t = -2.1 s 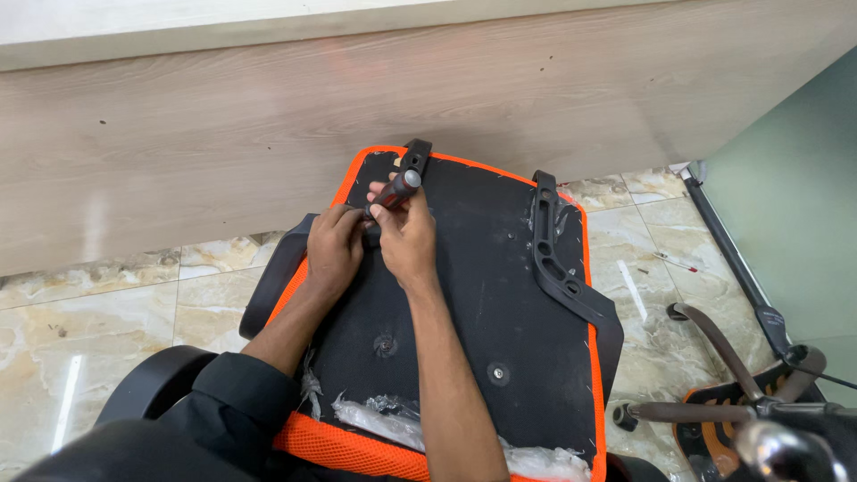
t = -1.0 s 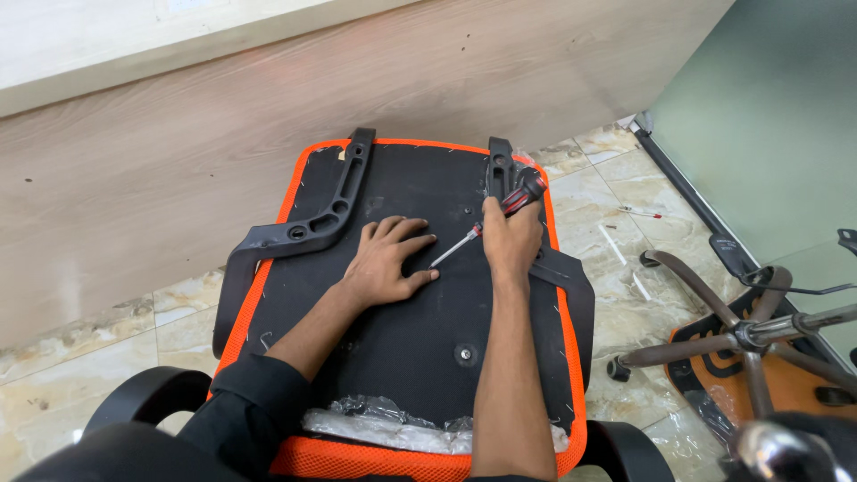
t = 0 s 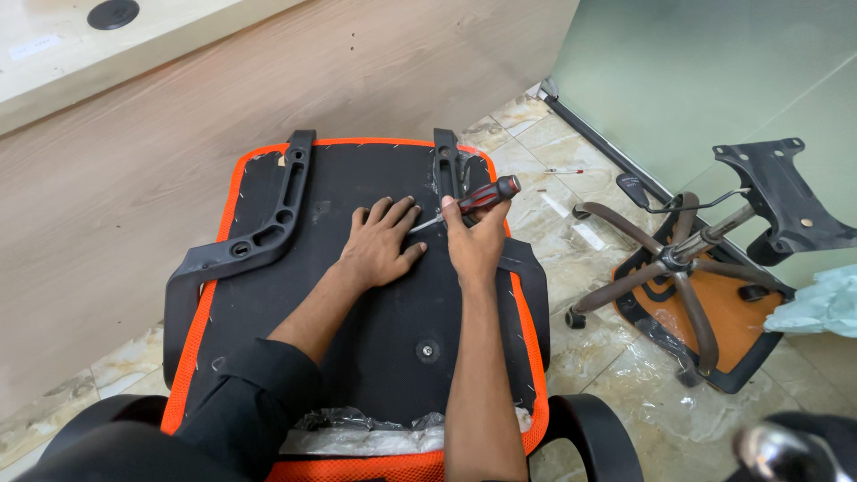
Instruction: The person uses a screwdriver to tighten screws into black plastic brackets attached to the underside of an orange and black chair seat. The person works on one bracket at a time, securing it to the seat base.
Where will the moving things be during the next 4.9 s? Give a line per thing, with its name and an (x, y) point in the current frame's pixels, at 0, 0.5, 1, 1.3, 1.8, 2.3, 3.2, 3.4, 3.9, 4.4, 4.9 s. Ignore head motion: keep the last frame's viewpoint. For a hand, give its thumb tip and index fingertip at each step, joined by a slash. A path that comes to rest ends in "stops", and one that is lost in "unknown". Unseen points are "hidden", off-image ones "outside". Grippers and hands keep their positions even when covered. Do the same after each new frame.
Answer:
red and black screwdriver: (466, 206) (468, 203) (469, 216) (467, 215) (487, 187) (478, 197) (475, 194) (473, 194) (450, 179) (463, 179) (458, 189)
left hand: (422, 249)/(414, 208) (430, 237)/(428, 203) (433, 259)/(425, 213) (438, 260)/(424, 209) (429, 242)/(430, 214) (419, 225)/(429, 207) (422, 232)/(433, 205) (424, 232)/(432, 206) (423, 234)/(431, 206) stops
right hand: (448, 202)/(481, 193) (448, 200)/(482, 200) (453, 210)/(496, 212) (453, 210)/(482, 213) (470, 180)/(500, 173) (456, 195)/(478, 192) (452, 193)/(481, 188) (448, 193)/(477, 185) (425, 181)/(450, 180) (443, 182)/(453, 168) (445, 199)/(472, 163)

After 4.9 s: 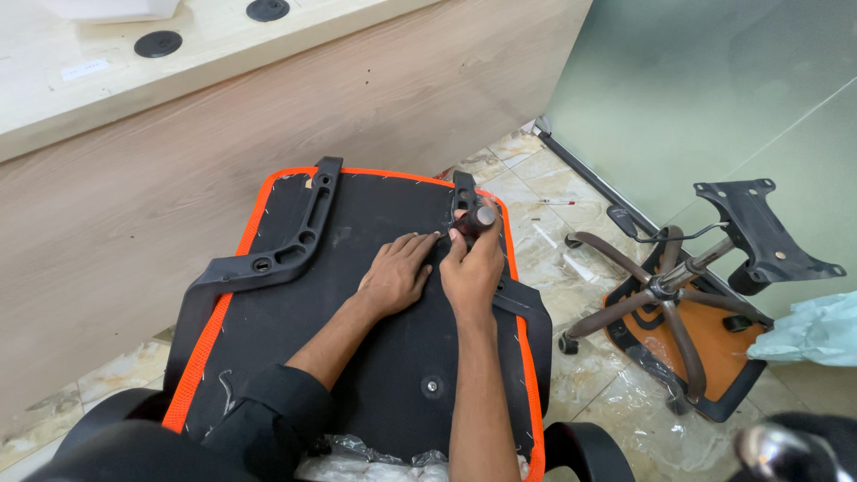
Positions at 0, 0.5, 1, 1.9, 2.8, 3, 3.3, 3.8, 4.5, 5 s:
red and black screwdriver: (469, 225) (453, 236) (464, 237) (478, 238) (470, 231) (469, 242) (468, 237) (479, 238) (481, 241) (484, 245)
right hand: (455, 234)/(483, 202) (438, 232)/(467, 212) (444, 232)/(478, 218) (453, 235)/(496, 218) (458, 239)/(498, 208) (451, 234)/(487, 222) (457, 240)/(500, 215) (471, 241)/(524, 214) (460, 233)/(501, 226) (461, 237)/(499, 235)

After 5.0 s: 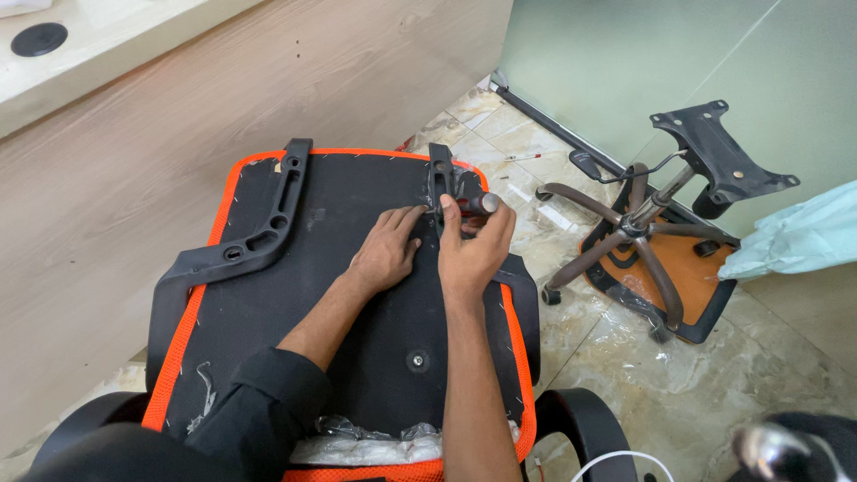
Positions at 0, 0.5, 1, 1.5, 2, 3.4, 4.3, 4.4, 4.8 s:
red and black screwdriver: (469, 206) (469, 208) (452, 215) (396, 195) (364, 214) (427, 220) (423, 207) (424, 206) (432, 166)
left hand: (416, 242)/(421, 207) (416, 242)/(422, 205) (416, 247)/(416, 210) (396, 210)/(400, 177) (392, 226)/(369, 199) (388, 233)/(398, 196) (381, 232)/(398, 217) (382, 233)/(399, 217) (385, 220)/(400, 204)
right hand: (444, 201)/(482, 194) (447, 204)/(481, 192) (425, 212)/(458, 196) (404, 209)/(407, 180) (403, 213)/(397, 203) (409, 208)/(407, 201) (402, 212)/(407, 212) (397, 209)/(406, 205) (421, 172)/(431, 159)

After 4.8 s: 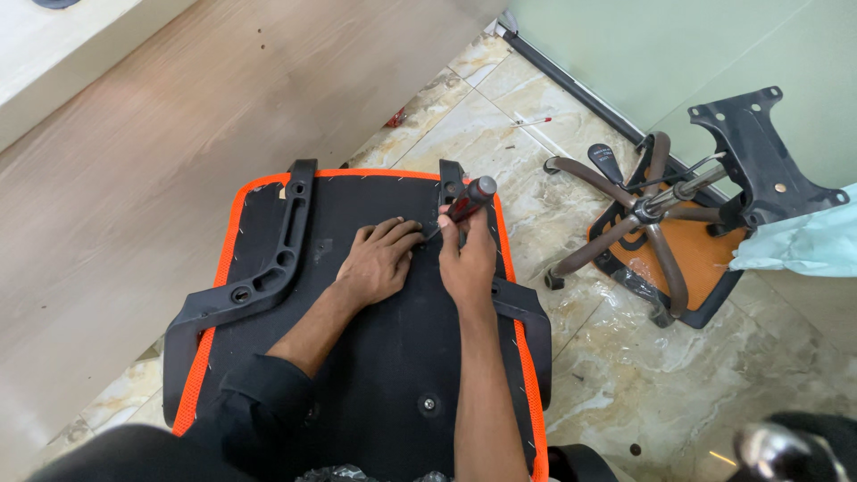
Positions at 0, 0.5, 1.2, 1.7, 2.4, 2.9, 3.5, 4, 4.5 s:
red and black screwdriver: (457, 210) (492, 199) (512, 227) (511, 229) (483, 214) (427, 219) (464, 220) (465, 236) (466, 202)
left hand: (407, 255)/(421, 235) (428, 253)/(435, 236) (447, 245)/(439, 243) (444, 250)/(437, 243) (441, 247)/(442, 237) (432, 248)/(433, 245) (438, 250)/(439, 241) (432, 247)/(436, 239) (433, 246)/(440, 234)
right hand: (445, 218)/(456, 201) (478, 203)/(490, 186) (492, 229)/(502, 214) (493, 228)/(504, 216) (463, 221)/(475, 210) (426, 230)/(437, 201) (449, 232)/(455, 212) (441, 242)/(463, 217) (451, 219)/(478, 189)

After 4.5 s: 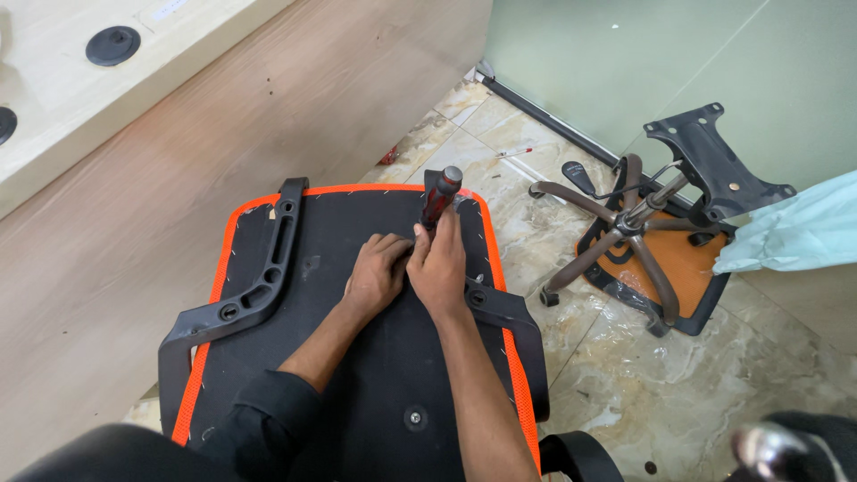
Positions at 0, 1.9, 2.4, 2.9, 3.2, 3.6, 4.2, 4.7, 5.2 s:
red and black screwdriver: (434, 210) (423, 200) (437, 211) (435, 221) (431, 220) (432, 222) (441, 233) (446, 233) (434, 234)
left hand: (408, 258)/(414, 246) outside (409, 260)/(412, 248) (406, 260)/(412, 249) stops
right hand: (421, 227)/(445, 197) (411, 221)/(427, 187) (424, 226)/(439, 199) (411, 235)/(422, 217) (411, 235)/(423, 222) (410, 233)/(422, 227) (424, 242)/(439, 219) (422, 246)/(439, 221) (412, 242)/(422, 228)

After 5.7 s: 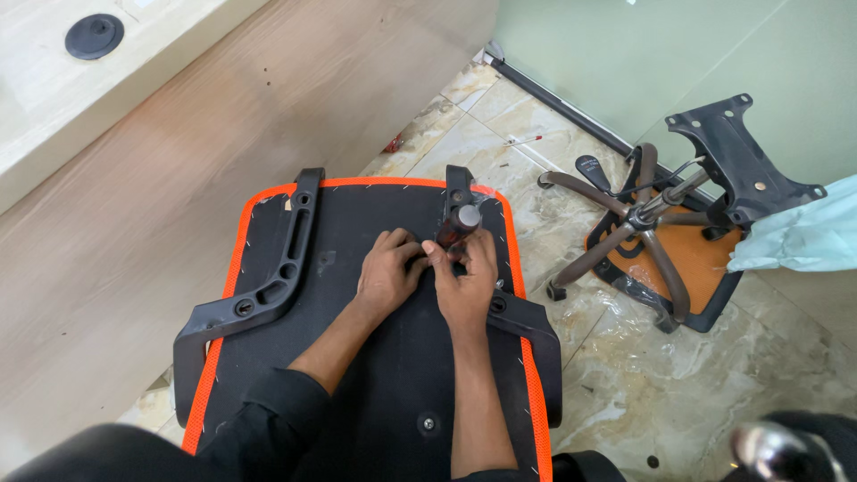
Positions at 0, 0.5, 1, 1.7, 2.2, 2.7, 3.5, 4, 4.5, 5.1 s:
red and black screwdriver: (451, 232) (459, 228) (445, 238) (478, 245) (460, 238) (468, 237) (459, 236) stops
right hand: (426, 243)/(442, 237) (442, 240)/(452, 222) (432, 248)/(444, 221) (452, 253)/(474, 222) (440, 248)/(456, 219) (441, 247)/(457, 225) (442, 248)/(454, 221) (446, 247)/(457, 222) (439, 252)/(464, 221) (442, 252)/(453, 227)

